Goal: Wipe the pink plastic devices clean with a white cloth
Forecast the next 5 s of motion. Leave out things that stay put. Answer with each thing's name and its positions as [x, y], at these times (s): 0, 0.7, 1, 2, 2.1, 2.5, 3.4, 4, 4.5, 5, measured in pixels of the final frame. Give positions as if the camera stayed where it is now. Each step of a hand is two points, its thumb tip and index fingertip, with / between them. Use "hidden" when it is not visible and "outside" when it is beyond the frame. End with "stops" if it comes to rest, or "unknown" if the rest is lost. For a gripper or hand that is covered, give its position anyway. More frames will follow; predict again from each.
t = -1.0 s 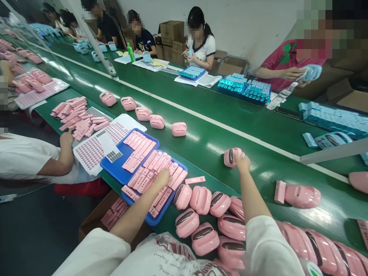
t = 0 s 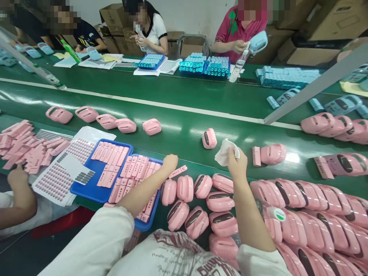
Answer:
white cloth: [226, 152] [226, 169] [224, 185] [224, 207] [229, 197] [233, 214] [210, 211] [199, 209] [239, 211] [276, 213]
pink speaker with handle: [152, 126] [152, 126] [152, 126] [152, 126] [152, 126] [152, 126] [152, 126] [152, 126] [152, 126] [166, 130]
pink stick-shaped microphone: [169, 164] [173, 163] [179, 195] outside outside outside [187, 226] [194, 166] [213, 145] [222, 152]
left hand: [179, 164]/[177, 160] [175, 161]/[174, 156] [173, 191]/[174, 173] [160, 249]/[206, 236] [178, 270]/[200, 244] [187, 222]/[205, 229] [187, 189]/[196, 202] [200, 161]/[200, 163] [217, 145]/[214, 142] [164, 130]/[163, 126]
right hand: [230, 147]/[226, 150] [236, 165]/[231, 161] [237, 186]/[233, 176] [226, 234]/[213, 201] [257, 212]/[233, 187] [243, 241]/[221, 207] unknown

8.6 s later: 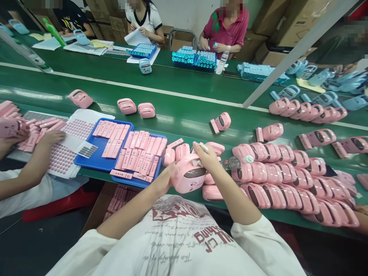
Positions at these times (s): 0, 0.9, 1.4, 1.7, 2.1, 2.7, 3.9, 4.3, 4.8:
white cloth: [203, 149] [210, 146] [199, 150] [189, 141] [178, 147] [195, 153] hidden [170, 145] [205, 144]
pink speaker with handle: [189, 173] [186, 163] [181, 167] [174, 150] [176, 147] [189, 175] hidden [194, 117] [194, 117]
pink stick-shaped microphone: hidden hidden hidden hidden hidden hidden [146, 155] [160, 143] [185, 160]
left hand: [183, 166]/[189, 161] [182, 172]/[179, 153] [174, 177]/[168, 165] [164, 151]/[166, 144] [164, 145]/[177, 147] [185, 173]/[186, 162] [149, 150]/[148, 149] [150, 142]/[175, 147] [185, 159]/[190, 162]
right hand: [191, 142]/[200, 156] [213, 147]/[197, 142] [209, 141]/[191, 146] [193, 145]/[182, 133] [165, 165]/[163, 149] [192, 155]/[188, 152] unknown

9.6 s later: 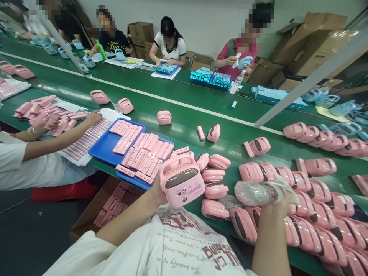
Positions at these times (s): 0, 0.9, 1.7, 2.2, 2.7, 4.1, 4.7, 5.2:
white cloth: [285, 190] [234, 163] [208, 155] [210, 157] [212, 153] [216, 157] [188, 173] [220, 154]
pink speaker with handle: [182, 182] [192, 178] hidden hidden [194, 174] [193, 168] [204, 158] [198, 163]
clear plastic bottle: [256, 192] [244, 179] stops
left hand: [174, 163]/[189, 170] [181, 159]/[202, 158] unknown
right hand: [285, 182]/[273, 176] [239, 166]/[231, 164] [196, 184]/[198, 159] [215, 154]/[199, 153] [204, 146]/[200, 154] [212, 162]/[208, 150] [185, 190]/[176, 178] [217, 160]/[216, 147]

